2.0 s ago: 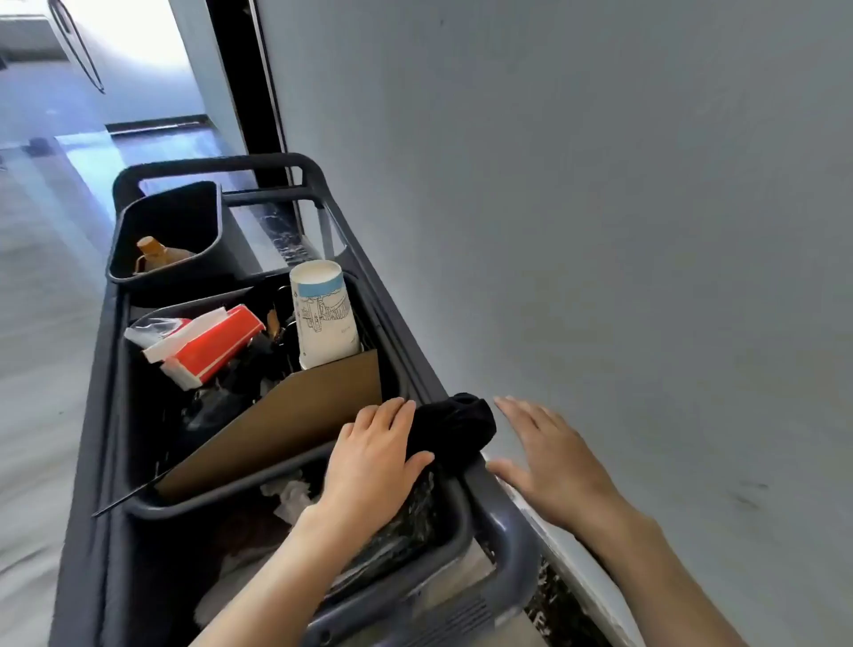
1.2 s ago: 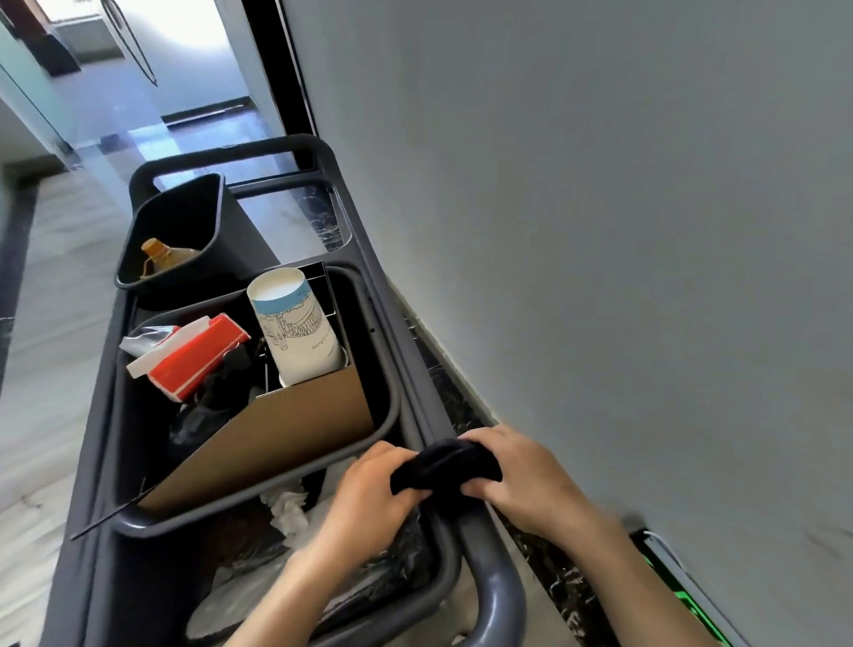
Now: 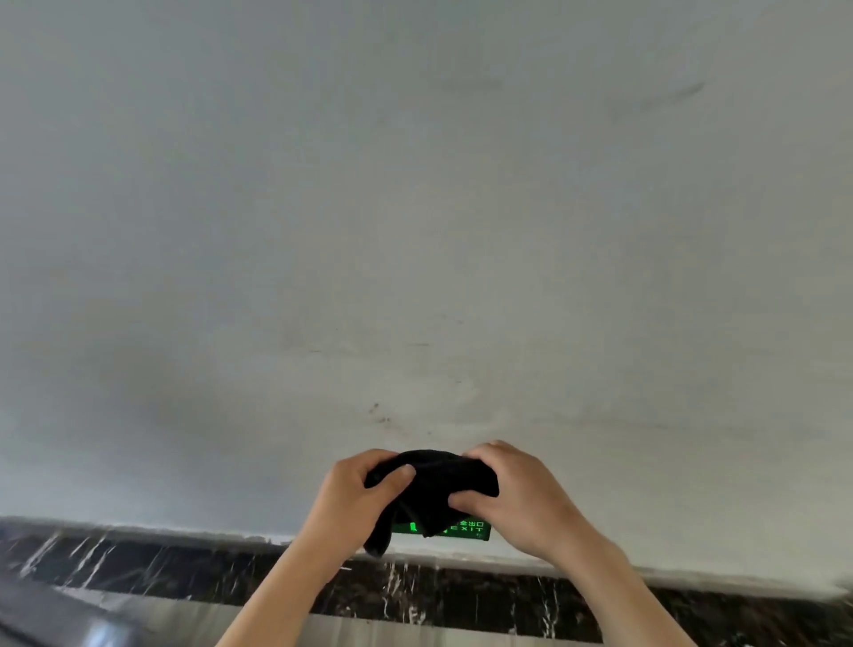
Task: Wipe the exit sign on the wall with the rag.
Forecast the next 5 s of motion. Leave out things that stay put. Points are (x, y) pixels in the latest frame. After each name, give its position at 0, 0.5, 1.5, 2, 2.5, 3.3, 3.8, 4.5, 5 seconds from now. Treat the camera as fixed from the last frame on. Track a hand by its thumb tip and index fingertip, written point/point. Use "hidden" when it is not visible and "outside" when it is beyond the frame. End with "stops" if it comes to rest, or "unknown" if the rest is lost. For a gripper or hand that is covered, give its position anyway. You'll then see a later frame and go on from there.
black cloth rag: (426, 488) (459, 469) (430, 532) (433, 514) (384, 502) (422, 509) (461, 513) (506, 536) (485, 522)
left hand: (407, 467)/(414, 467) (440, 448)/(449, 445) (419, 510)/(422, 510) (409, 455)/(419, 440) (408, 448)/(419, 435) stops
right hand: (446, 495)/(450, 467) (475, 469)/(479, 443) (431, 538)/(433, 522) (437, 525)/(436, 507) (390, 515)/(382, 497) (434, 534)/(429, 506) (469, 538)/(462, 512) (502, 540)/(511, 521) (482, 526)/(490, 520)

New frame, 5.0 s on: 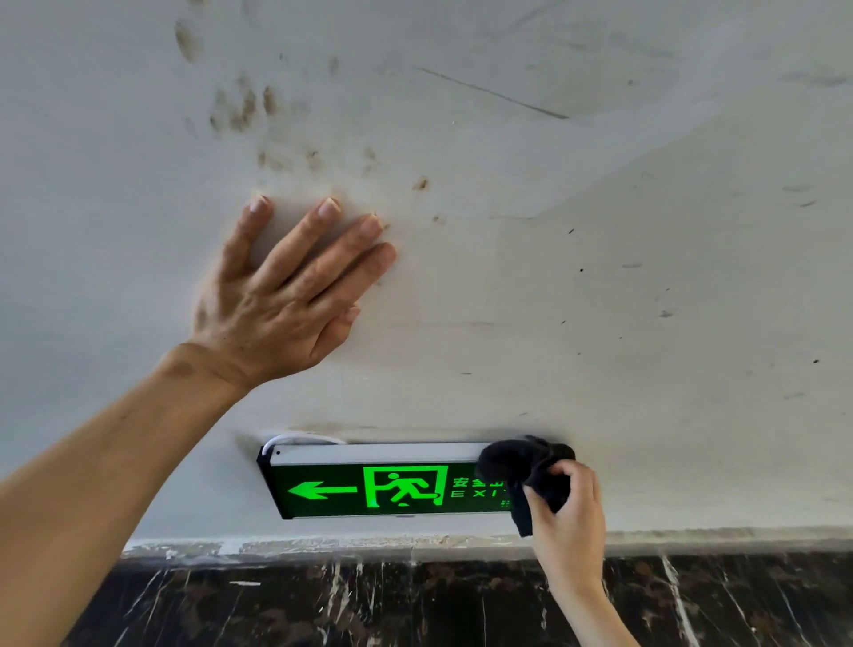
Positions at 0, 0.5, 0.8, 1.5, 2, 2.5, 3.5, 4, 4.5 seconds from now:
black cloth rag: (528, 476) (528, 493) (513, 523) (476, 536) (331, 542) (310, 583) (467, 499) (285, 513) (316, 485)
right hand: (522, 487)/(544, 472) (522, 497)/(540, 466) (514, 532)/(515, 501) (477, 529)/(480, 507) (330, 536)/(334, 520) (317, 596)/(322, 576) (441, 510)/(462, 497) (277, 511)/(284, 498) (312, 480)/(330, 469)

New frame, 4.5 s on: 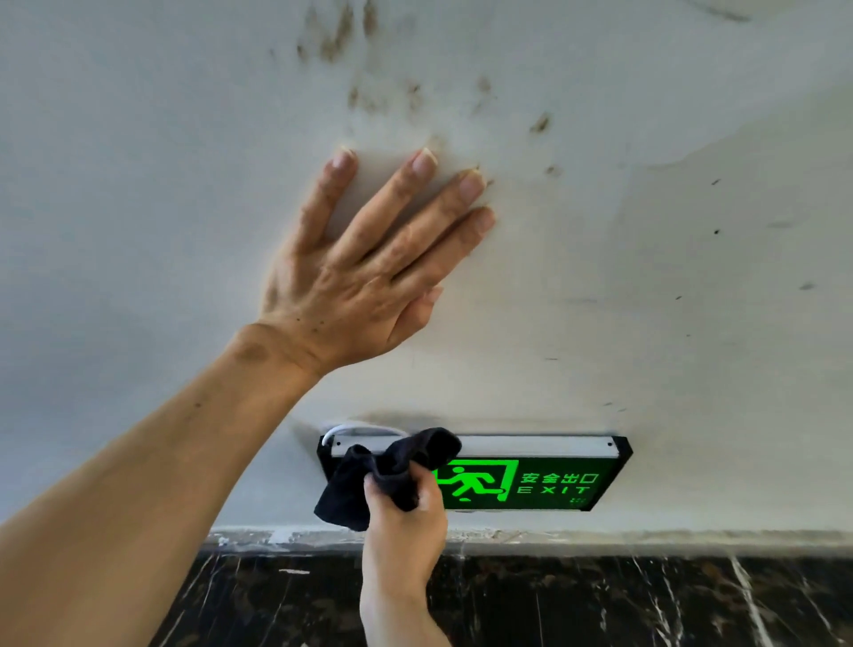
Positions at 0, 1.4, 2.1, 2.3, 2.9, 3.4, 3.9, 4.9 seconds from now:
black cloth rag: (380, 478) (452, 501) (404, 554) (462, 554) (537, 571) (411, 521) (243, 549) (317, 499)
left hand: (423, 261)/(474, 185) (426, 263)/(474, 183) (439, 279)/(474, 189) (451, 307)/(489, 210) (536, 572)/(520, 495) (394, 513)/(404, 488) (234, 540)/(231, 511) (311, 518)/(325, 498)
right hand: (376, 473)/(394, 461) (430, 503)/(447, 484) (386, 558)/(407, 531) (459, 550)/(487, 522) (535, 534)/(544, 519) (594, 351)/(595, 285) (536, 217)/(588, 104) (534, 218)/(585, 103)

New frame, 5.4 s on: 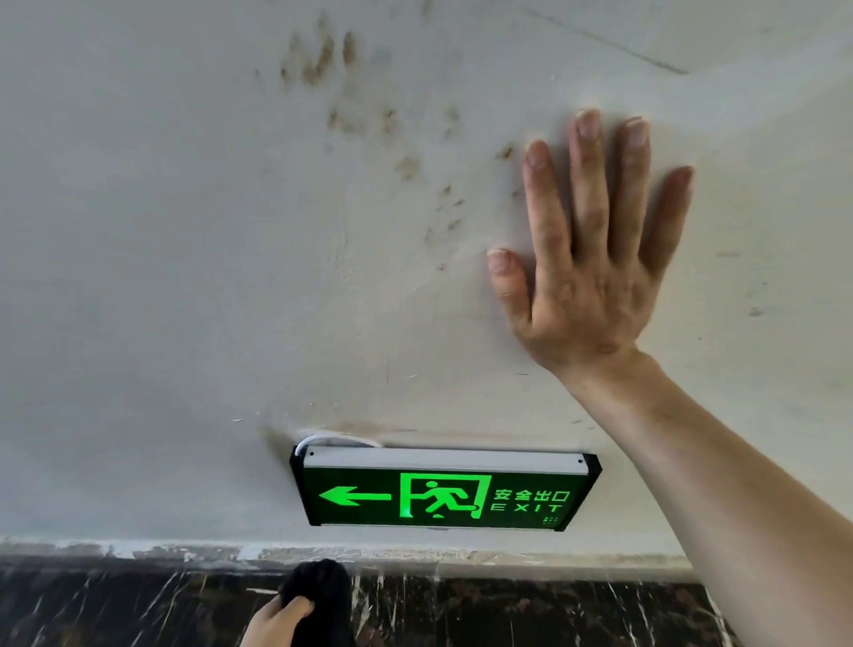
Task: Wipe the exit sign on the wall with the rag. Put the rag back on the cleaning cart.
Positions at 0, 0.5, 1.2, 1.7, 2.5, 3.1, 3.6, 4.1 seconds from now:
black cloth rag: (290, 544) (294, 594) (517, 603) (505, 550) hidden hidden hidden hidden
right hand: (502, 240)/(547, 137) (525, 242)/(556, 149) (555, 536)/(526, 480) (553, 542)/(548, 511) unknown

